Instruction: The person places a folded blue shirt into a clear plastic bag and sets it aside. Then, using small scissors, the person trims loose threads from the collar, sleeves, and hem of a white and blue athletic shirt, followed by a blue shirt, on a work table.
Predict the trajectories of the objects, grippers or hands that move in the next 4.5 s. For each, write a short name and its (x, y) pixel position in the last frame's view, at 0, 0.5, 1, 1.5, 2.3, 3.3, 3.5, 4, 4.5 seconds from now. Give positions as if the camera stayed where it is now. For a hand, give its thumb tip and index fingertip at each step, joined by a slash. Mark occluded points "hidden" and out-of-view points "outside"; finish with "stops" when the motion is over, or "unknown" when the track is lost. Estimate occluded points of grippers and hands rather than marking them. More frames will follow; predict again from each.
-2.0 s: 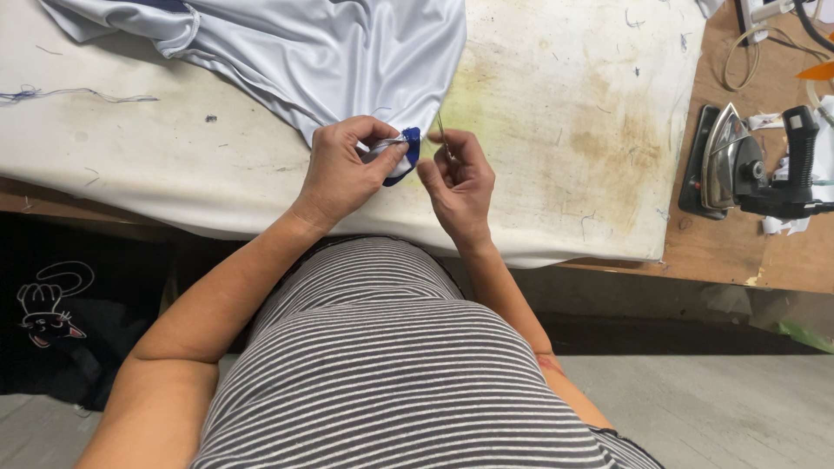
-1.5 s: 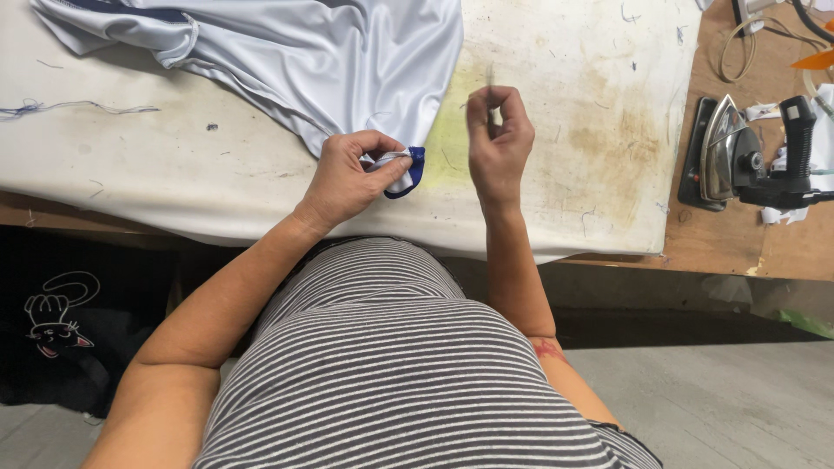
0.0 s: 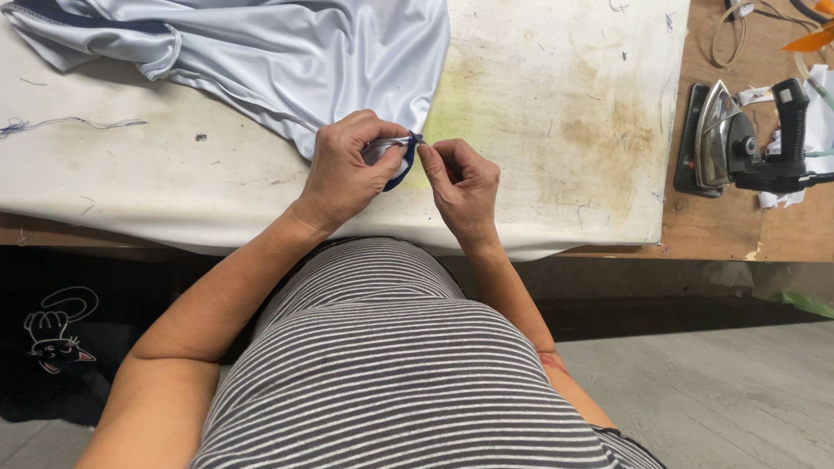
small thread scissors: (429, 147) (426, 141) (429, 144) (423, 149) (431, 113) (419, 108) (416, 94) (405, 138) (465, 118)
left hand: (402, 147)/(406, 137) (396, 144)/(400, 134) (402, 146)/(399, 139) (401, 146)/(396, 136) (393, 141)/(390, 137) (370, 160)/(389, 140) (366, 169)/(408, 149) (359, 174)/(396, 122) (239, 210)/(257, 156)
right hand: (423, 150)/(426, 157) (422, 147)/(427, 154) (417, 148)/(427, 149) (415, 150)/(425, 154) (422, 124)/(423, 120) (406, 124)/(408, 124) (414, 101)/(416, 107) (413, 133)/(419, 164) (462, 121)/(462, 137)

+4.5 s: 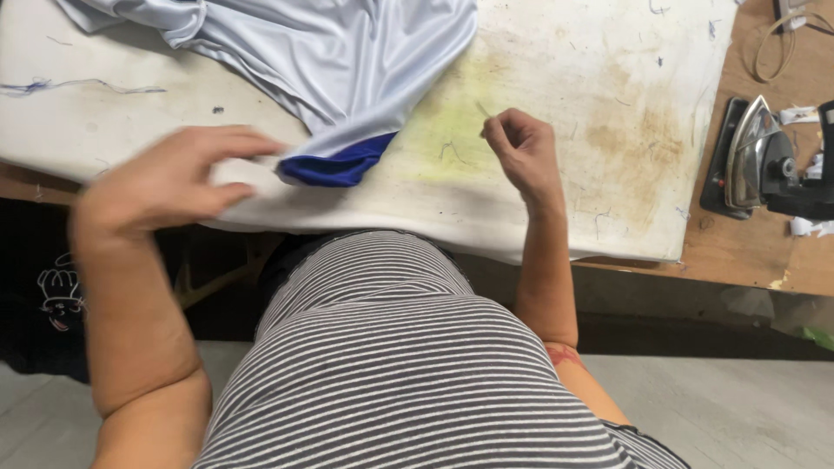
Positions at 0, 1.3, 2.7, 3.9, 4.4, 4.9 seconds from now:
white and blue athletic shirt: (339, 52) (354, 43) (368, 48) (362, 37) stops
small thread scissors: (487, 116) (446, 100) (431, 119) (401, 122) (391, 122) (400, 120)
left hand: (251, 189)/(274, 137) outside (411, 128)/(412, 102) (356, 121)/(368, 85) (366, 130)/(382, 98) (369, 125)/(387, 90)
right hand: (484, 118)/(483, 135) (422, 98)/(440, 82) (410, 112)/(414, 112) (402, 98)/(399, 117) (389, 119)/(404, 137) (396, 118)/(405, 135)

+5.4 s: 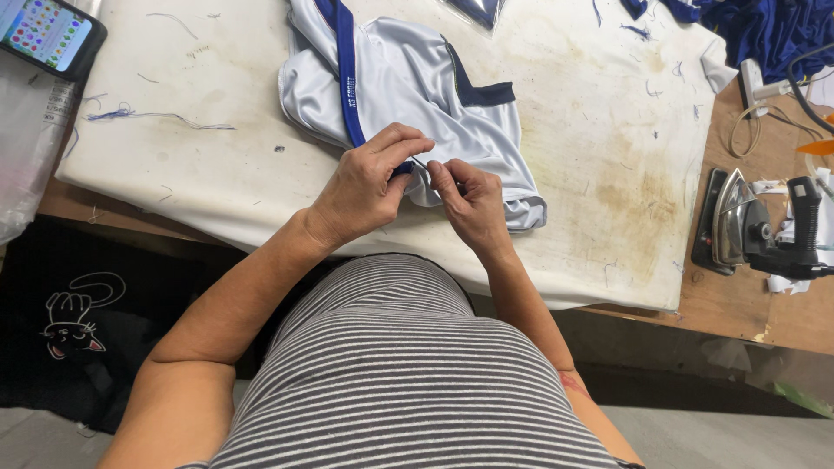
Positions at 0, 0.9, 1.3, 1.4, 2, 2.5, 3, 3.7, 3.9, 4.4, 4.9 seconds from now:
white and blue athletic shirt: (410, 96) (428, 151) (436, 150) (438, 152) (422, 155) (466, 97) (432, 147) (346, 114) (348, 108) (342, 109) (334, 113)
small thread scissors: (426, 168) (604, 175) (457, 255) (469, 253) (515, 245) hidden hidden (567, 163) (577, 164) (535, 143) (556, 136)
left hand: (409, 175)/(428, 147) (335, 214)/(364, 205) (292, 192)/(287, 138) (278, 190)/(266, 151) (167, 179)/(170, 167) (218, 71)/(221, 45) (234, 224)/(242, 186) (466, 181)/(482, 151) (532, 143)/(565, 113) (496, 151)/(499, 119) (485, 136)/(484, 159)
right hand: (432, 165)/(432, 185) (597, 181)/(597, 172) (449, 261)/(455, 247) (459, 254)/(461, 247) (498, 252)/(496, 243) (738, 76)/(738, 63) (615, 263)/(598, 237) (546, 168)/(543, 156) (560, 160)/(558, 155) (505, 147)/(511, 136) (519, 135)/(526, 141)

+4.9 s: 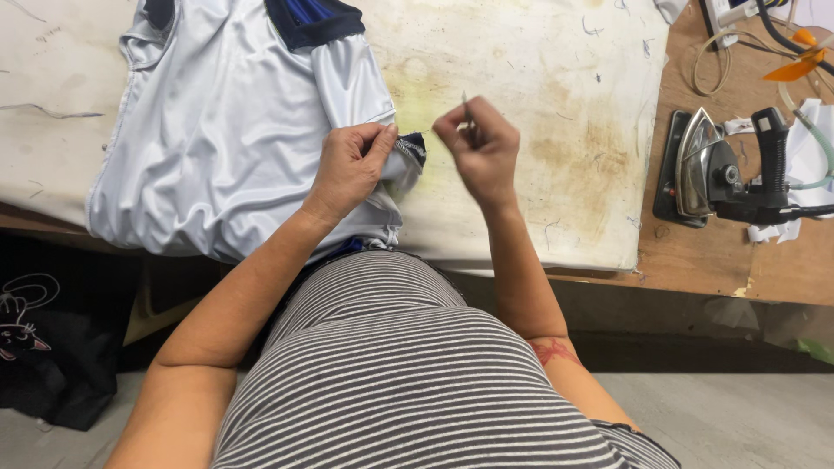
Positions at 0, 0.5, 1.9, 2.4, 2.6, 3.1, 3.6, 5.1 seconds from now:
white and blue athletic shirt: (235, 124) (234, 128) (231, 133) (233, 132) (232, 132) (235, 134) (228, 135) (240, 145)
small thread scissors: (468, 121) (440, 126) (407, 150) (410, 144) (404, 148) (413, 141) (424, 144) (410, 149)
left hand: (395, 129)/(402, 151) (381, 145)/(391, 138) (383, 155)/(393, 129) (381, 156)/(393, 120) (381, 157)/(396, 123) (363, 163)/(369, 119) (384, 162)/(380, 143) (265, 237)/(281, 238)
right hand: (432, 124)/(439, 129) (419, 152)/(426, 148) (398, 148)/(410, 154) (400, 149)/(411, 157) (392, 150)/(406, 158) (392, 152)/(395, 146) (411, 150)/(406, 150) (396, 158)/(397, 162)

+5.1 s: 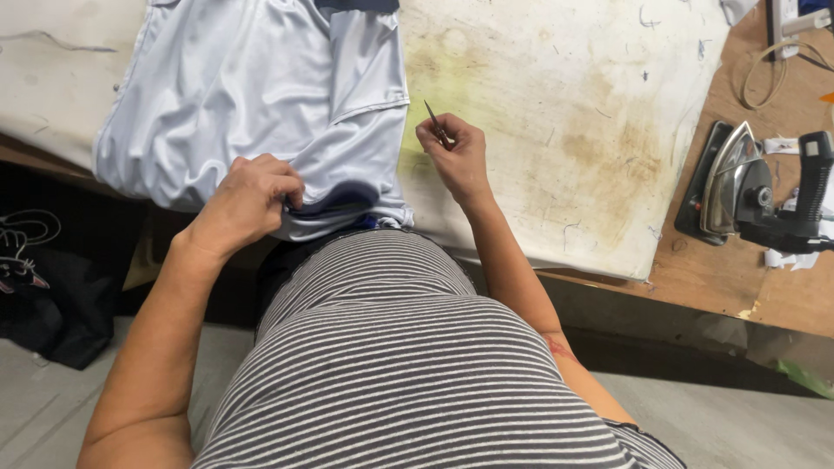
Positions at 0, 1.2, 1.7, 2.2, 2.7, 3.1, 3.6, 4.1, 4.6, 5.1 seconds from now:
white and blue athletic shirt: (261, 98) (204, 77) (192, 109) (192, 131) (194, 133) (197, 131) (197, 127) (194, 132) (199, 135) (192, 131)
small thread scissors: (437, 125) (417, 66) (362, 119) (485, 68) (354, 140) (384, 113) (365, 119) (342, 146) (381, 130) (338, 129)
left hand: (278, 199)/(294, 202) (310, 72)/(316, 61) (309, 147)/(302, 109) (297, 199)/(275, 172) (304, 210)/(306, 179) (311, 193)/(306, 164) (300, 198)/(306, 157) (304, 205)/(307, 164) (314, 190)/(311, 175) (307, 175)/(298, 165)
right hand: (422, 132)/(422, 137) (389, 78)/(385, 52) (335, 130)/(333, 110) (452, 70)/(444, 79) (340, 162)/(338, 155) (361, 128)/(360, 124) (340, 143)/(341, 141) (318, 183)/(320, 175) (344, 160)/(350, 157) (320, 162)/(321, 157)

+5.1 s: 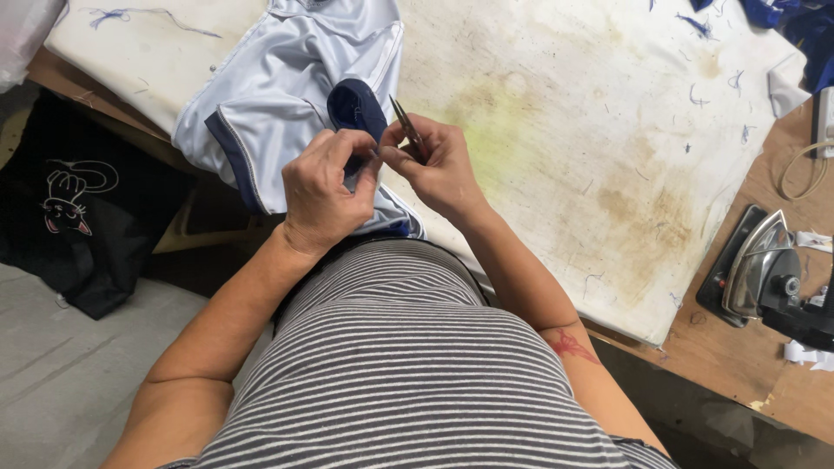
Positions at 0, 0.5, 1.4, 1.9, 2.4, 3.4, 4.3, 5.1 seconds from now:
white and blue athletic shirt: (293, 104) (293, 93) (291, 94) (292, 94) (292, 102) (293, 102) (452, 75) (422, 172)
small thread scissors: (408, 129) (394, 136) (393, 148) (397, 156) (431, 141) (398, 138) hidden (496, 174)
left hand: (377, 160)/(373, 149) (344, 124)/(340, 126) (328, 123)/(319, 131) (327, 149)/(316, 115) (364, 163)/(389, 153) (361, 157)/(365, 110) unknown
right hand: (385, 154)/(388, 150) (385, 145)/(397, 135) (370, 154)/(380, 158) (376, 174)/(375, 176) (421, 159)/(413, 157) (397, 141)/(411, 149) (766, 74)/(759, 96) (486, 170)/(477, 173)

